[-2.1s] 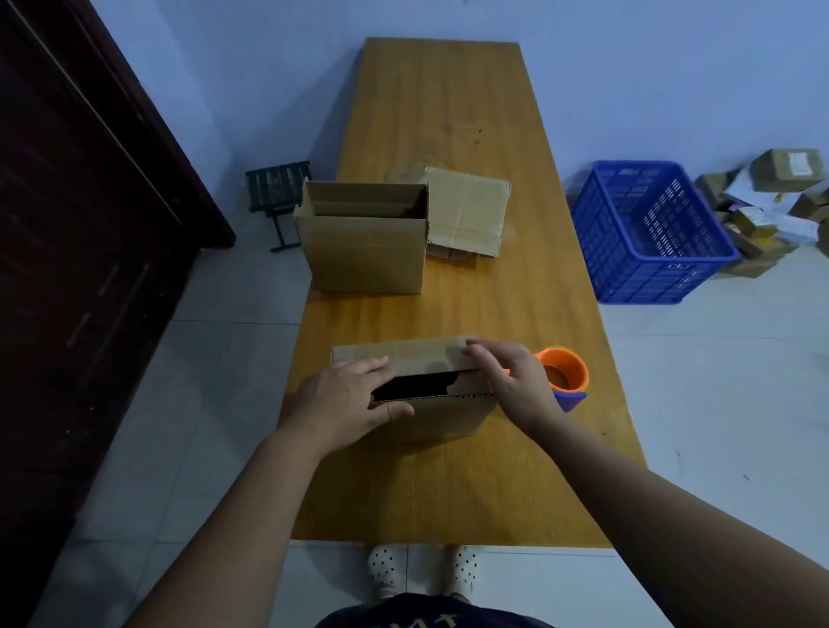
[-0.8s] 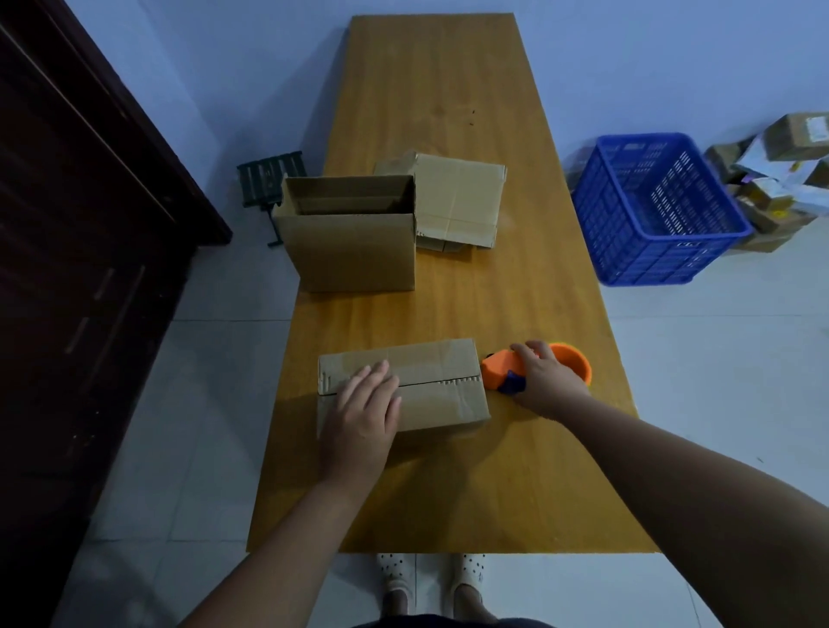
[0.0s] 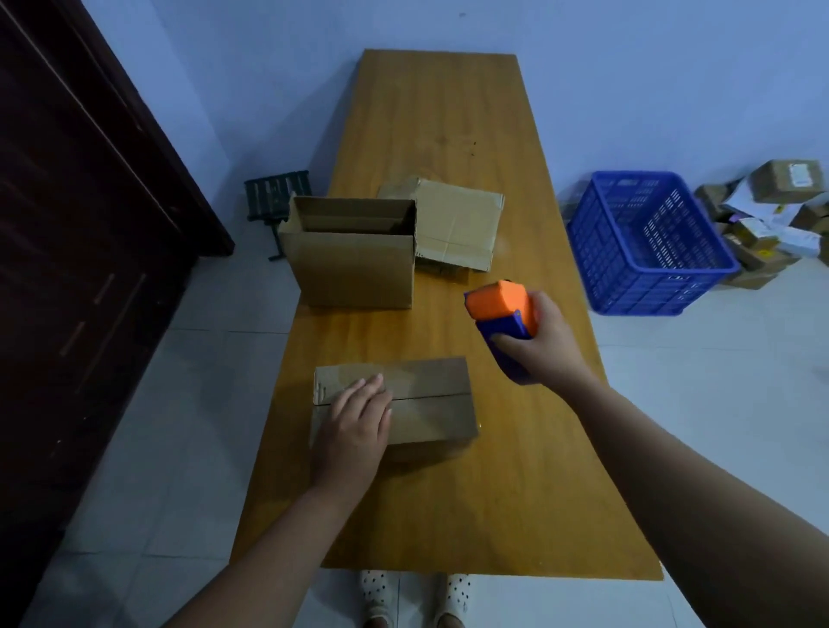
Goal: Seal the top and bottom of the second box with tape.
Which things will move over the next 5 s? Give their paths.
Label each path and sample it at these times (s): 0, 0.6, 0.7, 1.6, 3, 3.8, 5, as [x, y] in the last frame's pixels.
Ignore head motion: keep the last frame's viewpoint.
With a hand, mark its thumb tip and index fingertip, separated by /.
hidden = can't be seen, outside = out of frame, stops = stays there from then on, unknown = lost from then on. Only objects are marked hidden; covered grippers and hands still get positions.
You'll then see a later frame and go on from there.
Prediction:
small brown cardboard box: [394, 407] [365, 432] stops
blue and orange tape dispenser: [508, 330] [392, 409] [385, 411] [374, 386] [368, 374] [361, 371] [369, 372]
left hand: [387, 410]/[386, 398] [313, 344]/[377, 371] [331, 350]/[376, 360] [338, 368]/[349, 365] [308, 386]/[313, 395] [299, 391]/[304, 394] [361, 434]/[301, 378]
right hand: [490, 333]/[508, 295] [407, 407]/[367, 376] [408, 410]/[362, 378] [400, 390]/[378, 338] [398, 392]/[410, 355] [387, 399]/[398, 356] [386, 400]/[402, 354]

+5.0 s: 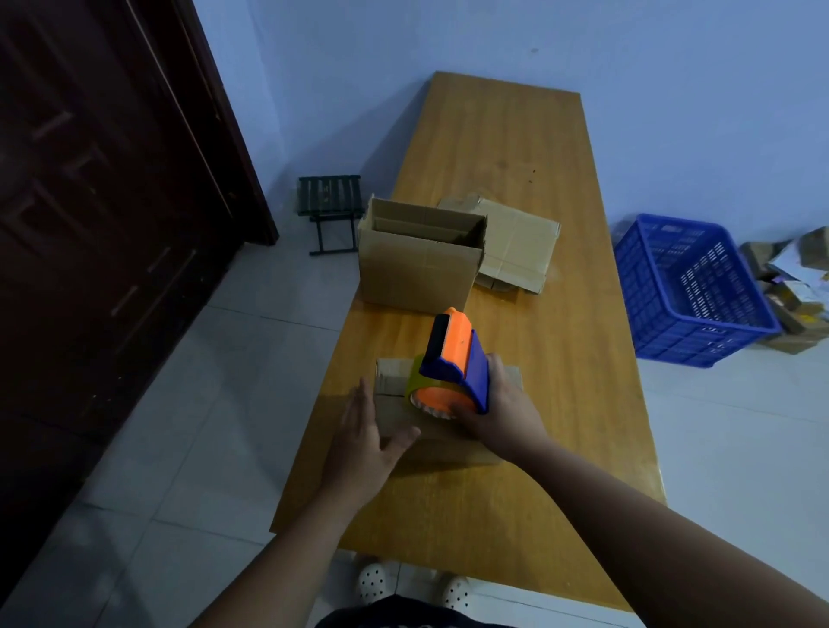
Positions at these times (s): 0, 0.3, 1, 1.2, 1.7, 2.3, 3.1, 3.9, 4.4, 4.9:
small brown cardboard box: [442, 423] [442, 424] [447, 418] [446, 415] [451, 410] [454, 407] [457, 406] [461, 404] [461, 403] [467, 399]
blue and orange tape dispenser: [451, 366] [450, 361] [438, 358] [455, 362] [485, 366] [510, 362] [540, 365] [569, 390] [563, 401] [561, 404]
left hand: [422, 426]/[366, 365] [457, 429]/[396, 341] [452, 412]/[404, 352] [452, 416]/[401, 345] [451, 416]/[405, 343] [455, 438]/[405, 339] [454, 440]/[407, 342] [455, 441]/[406, 343] [454, 441]/[409, 344] [454, 441]/[450, 367]
right hand: [447, 399]/[465, 358] [444, 394]/[465, 358] [451, 380]/[457, 339] [455, 384]/[468, 351] [498, 379]/[503, 343] [513, 385]/[517, 353] [538, 382]/[544, 356] [581, 407]/[585, 375] [569, 414]/[576, 388] [557, 414]/[566, 397]

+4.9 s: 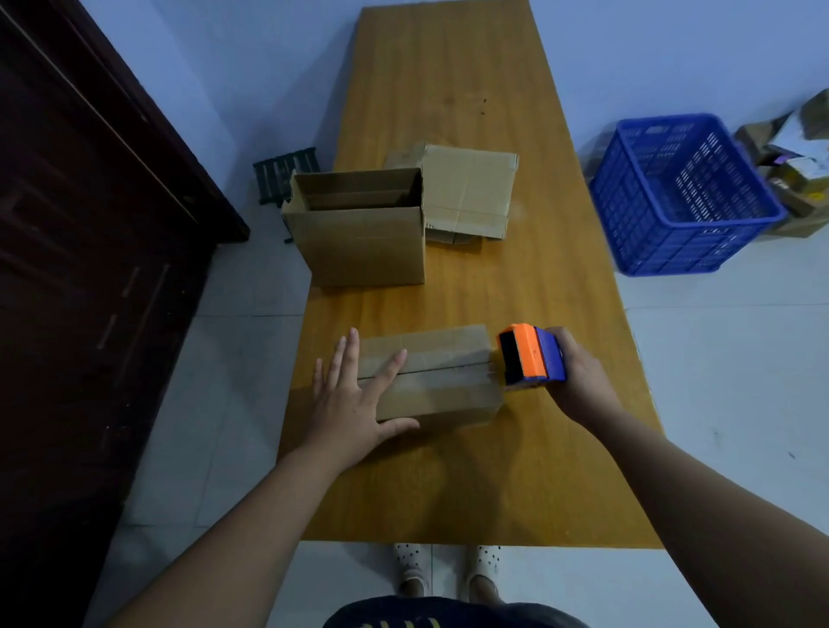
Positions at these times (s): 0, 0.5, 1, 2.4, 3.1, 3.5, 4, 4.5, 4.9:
small brown cardboard box: [416, 378] [395, 369] [379, 366] stops
blue and orange tape dispenser: [532, 356] [503, 355] [497, 359] [527, 369] [536, 371] [543, 364] [532, 363] [553, 387] [532, 375]
left hand: [417, 421]/[403, 344] [435, 379]/[428, 330] [420, 336]/[400, 303] [447, 408]/[446, 322] [446, 408]/[446, 321] [448, 406]/[446, 322] [449, 405]/[454, 327] [447, 401]/[467, 343] [450, 408]/[472, 357]
right hand: [530, 367]/[536, 348] [503, 373]/[513, 343] [488, 388]/[506, 310] [536, 386]/[533, 337] [489, 367]/[495, 339] [498, 372]/[515, 359] [485, 372]/[493, 361] [512, 367]/[520, 350] [493, 347]/[508, 318]

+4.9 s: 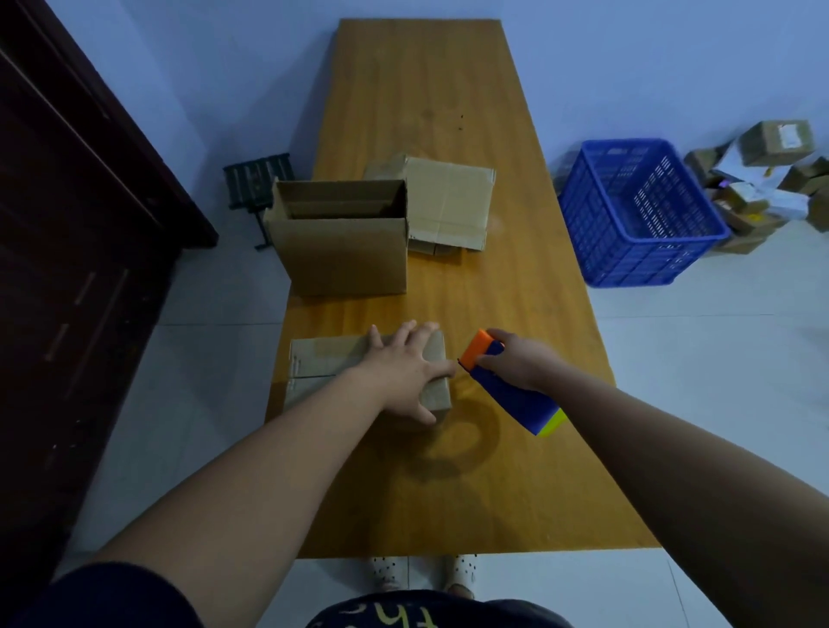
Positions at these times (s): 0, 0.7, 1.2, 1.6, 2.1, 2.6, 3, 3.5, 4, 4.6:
small brown cardboard box: [368, 378] [372, 390] [375, 394] [388, 380] [408, 363] [409, 355] stops
blue and orange tape dispenser: [513, 383] [496, 360] [458, 359] [454, 381] [437, 359] [437, 365] [441, 355] [445, 351] [451, 354] [457, 360]
left hand: [436, 417]/[457, 366] [410, 310]/[397, 304] [368, 423]/[391, 361] [396, 426]/[395, 350] [401, 359]/[417, 356] [397, 330]/[415, 345] [407, 365]/[428, 352] [389, 344]/[425, 360] [414, 363]/[426, 364] [425, 363]/[430, 375]
right hand: [476, 356]/[489, 328] [480, 317]/[475, 323] [446, 308]/[437, 333] [436, 330]/[429, 345] [415, 310]/[413, 320] [402, 333]/[407, 339] [418, 313]/[412, 329] [432, 293]/[416, 317] [427, 290]/[414, 316] [439, 313]/[431, 336]

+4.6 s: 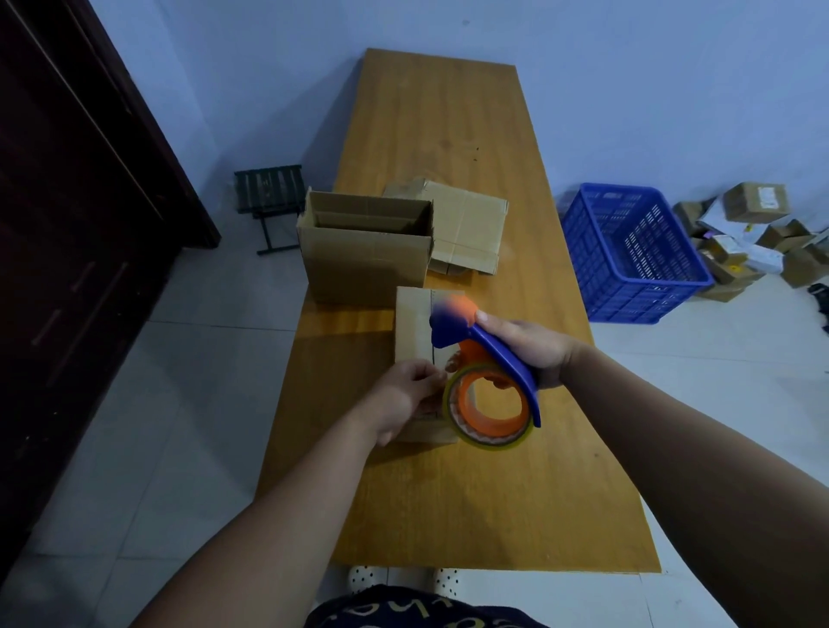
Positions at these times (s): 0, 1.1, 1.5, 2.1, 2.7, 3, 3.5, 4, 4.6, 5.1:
blue and orange tape dispenser: [484, 372] [535, 392] [515, 395] [538, 368] [512, 365] [496, 371] [464, 371] [499, 371] [484, 372] [487, 372]
left hand: [447, 374]/[451, 386] [463, 395]/[463, 391] [457, 379]/[462, 388] [463, 372]/[457, 379] [428, 361]/[439, 365] [426, 363]/[429, 370] [402, 397]/[397, 395] [398, 399]/[397, 394] [389, 399]/[375, 379] [390, 401]/[364, 372]
right hand: [478, 325]/[455, 349] [519, 414]/[510, 376] [515, 435]/[514, 314] [547, 396]/[550, 350] [505, 392]/[515, 341] [494, 395]/[500, 358] [473, 397]/[475, 344] [491, 401]/[495, 381] [483, 389]/[499, 349] [480, 392]/[494, 351]

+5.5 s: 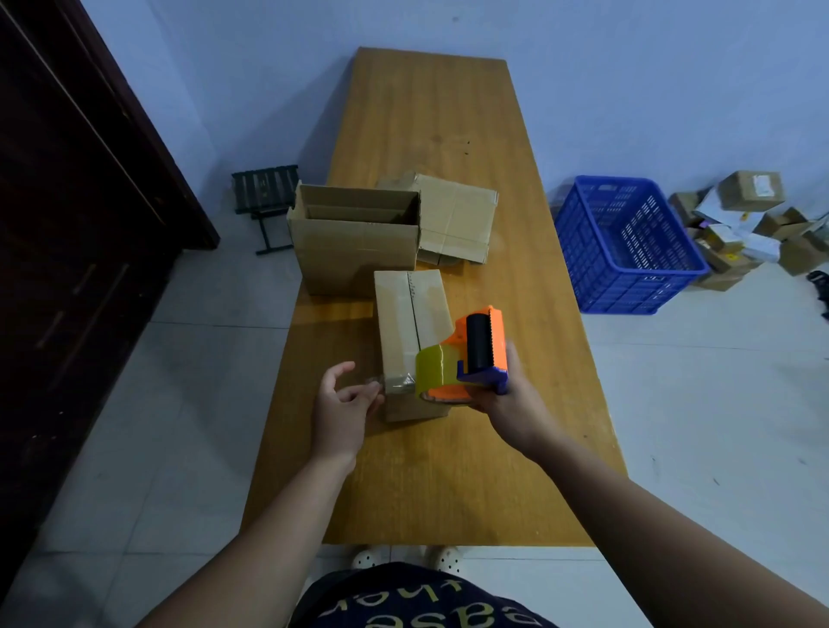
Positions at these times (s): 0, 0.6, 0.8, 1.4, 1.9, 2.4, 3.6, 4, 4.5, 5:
blue and orange tape dispenser: [466, 359] [463, 351] [461, 351] [460, 352] [457, 352] [448, 352] [478, 358] [488, 359] [488, 363] [489, 374]
left hand: [374, 382]/[355, 358] [373, 385]/[356, 364] [372, 386]/[356, 366] [374, 385]/[354, 366] [379, 408]/[360, 398] [409, 390]/[377, 336] [402, 421]/[392, 343] [395, 423]/[394, 343] stops
right hand: [460, 377]/[471, 344] [467, 378]/[469, 337] [466, 379]/[467, 338] [463, 380]/[466, 338] [464, 378]/[465, 338] [449, 376]/[458, 343] [490, 378]/[492, 345] [494, 384]/[495, 349] [497, 382]/[497, 352] [490, 389]/[493, 363]

